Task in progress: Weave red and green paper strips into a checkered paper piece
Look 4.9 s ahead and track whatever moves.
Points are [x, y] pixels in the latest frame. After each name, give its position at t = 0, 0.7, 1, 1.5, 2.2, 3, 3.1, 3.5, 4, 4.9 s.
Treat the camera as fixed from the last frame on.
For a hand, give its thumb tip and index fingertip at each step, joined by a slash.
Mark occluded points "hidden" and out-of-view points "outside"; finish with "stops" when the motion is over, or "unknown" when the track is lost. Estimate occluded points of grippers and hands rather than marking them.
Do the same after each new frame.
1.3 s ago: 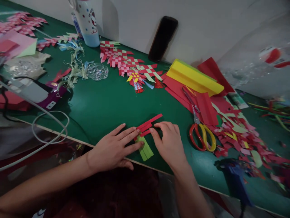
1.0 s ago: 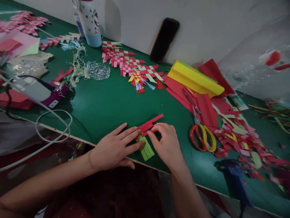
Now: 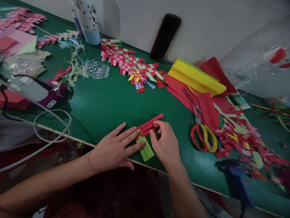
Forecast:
left hand: [136, 169]/[144, 143] [131, 171]/[143, 143] [131, 173]/[140, 142] [125, 169]/[139, 142] [141, 179]/[143, 143] [143, 177]/[146, 144] [143, 177]/[147, 145] [145, 177]/[149, 144] [144, 177]/[149, 146] [136, 161]/[143, 137]
right hand: [154, 130]/[153, 123] [147, 153]/[144, 150] [145, 155]/[141, 146] [145, 154]/[141, 146] [147, 156]/[144, 148] [158, 143]/[152, 135] [155, 136]/[148, 129] [143, 125]/[144, 126] [144, 124]/[144, 124] [136, 165]/[138, 146]

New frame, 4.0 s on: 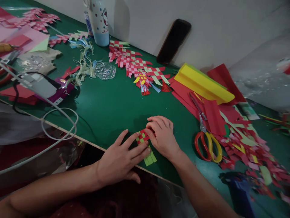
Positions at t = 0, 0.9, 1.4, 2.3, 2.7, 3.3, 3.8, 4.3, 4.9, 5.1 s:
red and green woven paper piece: [145, 140] [144, 141] [144, 157] [155, 140] [154, 145] [152, 140] [139, 129] [131, 139] [128, 138] [128, 138]
left hand: [144, 183]/[151, 150] [137, 165]/[145, 141] [135, 171]/[144, 155] [154, 137]/[149, 142] [161, 149]/[153, 147] [156, 147]/[151, 145] [132, 134]/[139, 130] [122, 144]/[132, 138] [119, 155]/[128, 145] [119, 156]/[126, 145]
right hand: [147, 128]/[147, 128] [137, 169]/[139, 150] [159, 176]/[142, 167] [192, 149]/[188, 134] [162, 151]/[162, 137] [154, 143]/[154, 145] [168, 135]/[170, 125] [137, 158]/[133, 151] [141, 159]/[138, 153] [143, 149]/[141, 141]

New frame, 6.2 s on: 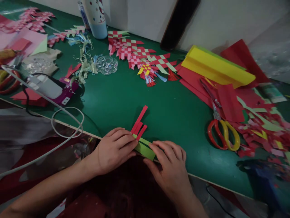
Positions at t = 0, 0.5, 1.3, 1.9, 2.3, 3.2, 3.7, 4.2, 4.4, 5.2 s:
left hand: [136, 151]/[139, 142] [133, 144]/[138, 138] [134, 144]/[138, 140] [135, 146]/[140, 141] [132, 144]/[136, 144] stops
right hand: [147, 156]/[149, 145] [156, 155]/[157, 152] [155, 155]/[154, 157] [149, 162]/[145, 163] [155, 157]/[153, 154] [153, 151]/[150, 149] [151, 151]/[149, 156] [147, 142]/[146, 138] [143, 135]/[142, 131] [146, 129]/[147, 127]

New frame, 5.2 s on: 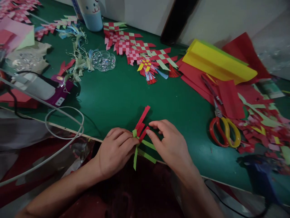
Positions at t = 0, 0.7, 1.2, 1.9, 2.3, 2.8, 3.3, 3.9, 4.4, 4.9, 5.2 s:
left hand: [135, 144]/[138, 143] [134, 144]/[138, 143] [133, 144]/[138, 142] [134, 144]/[136, 144] [132, 144]/[138, 143] [133, 145]/[137, 143] [133, 144]/[137, 143] [132, 144]/[137, 143] [133, 145]/[138, 141] [132, 144]/[138, 140] [134, 145]/[133, 148]
right hand: [148, 129]/[149, 127] [153, 156]/[150, 159] [156, 140]/[152, 135] [149, 137]/[145, 138] [150, 148]/[147, 152] [151, 137]/[145, 134] [151, 134]/[146, 135] [144, 148]/[141, 136] [147, 153]/[143, 155] [144, 159]/[142, 161] [145, 164]/[139, 162]

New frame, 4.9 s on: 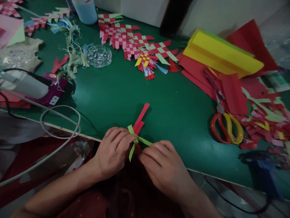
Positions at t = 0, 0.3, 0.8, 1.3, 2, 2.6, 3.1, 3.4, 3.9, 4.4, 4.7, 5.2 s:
left hand: [130, 142]/[136, 138] [132, 144]/[131, 146] [134, 147]/[139, 142] [135, 146]/[142, 139] [134, 148]/[139, 142] [133, 145]/[138, 143] [133, 144]/[137, 142] [136, 148]/[137, 144] [133, 146]/[138, 145] [134, 146]/[139, 146] [134, 148]/[138, 142] [134, 148]/[141, 142]
right hand: [143, 157]/[140, 159] [143, 163]/[137, 161] [145, 168]/[136, 164] [149, 161]/[139, 158] [146, 168]/[138, 162] [151, 140]/[147, 135] [146, 135]/[140, 129] [145, 133]/[140, 127] [144, 130]/[140, 124] [149, 127]/[146, 117] [144, 155]/[140, 149] [147, 155]/[139, 152]

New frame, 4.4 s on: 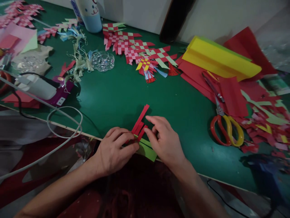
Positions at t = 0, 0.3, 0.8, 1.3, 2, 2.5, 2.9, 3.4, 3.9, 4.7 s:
red and green woven paper piece: [140, 138] [139, 138] [139, 139] [140, 139] [138, 139] [136, 138] [137, 144] [154, 131] [158, 128] [168, 155]
left hand: [135, 146]/[139, 146] [134, 148]/[138, 142] [134, 147]/[141, 142] [134, 148]/[143, 141] [128, 156]/[138, 151] [128, 154]/[136, 151] [130, 151]/[137, 146] [155, 139]/[155, 127] [161, 139]/[159, 124] [159, 165]/[154, 125]
right hand: [149, 128]/[146, 117] [144, 154]/[140, 149] [146, 154]/[139, 152] [147, 156]/[140, 152] [146, 156]/[140, 152] [141, 155]/[136, 145] [147, 159]/[139, 156] [162, 135]/[157, 133] [165, 135]/[162, 131] [174, 145]/[172, 152]

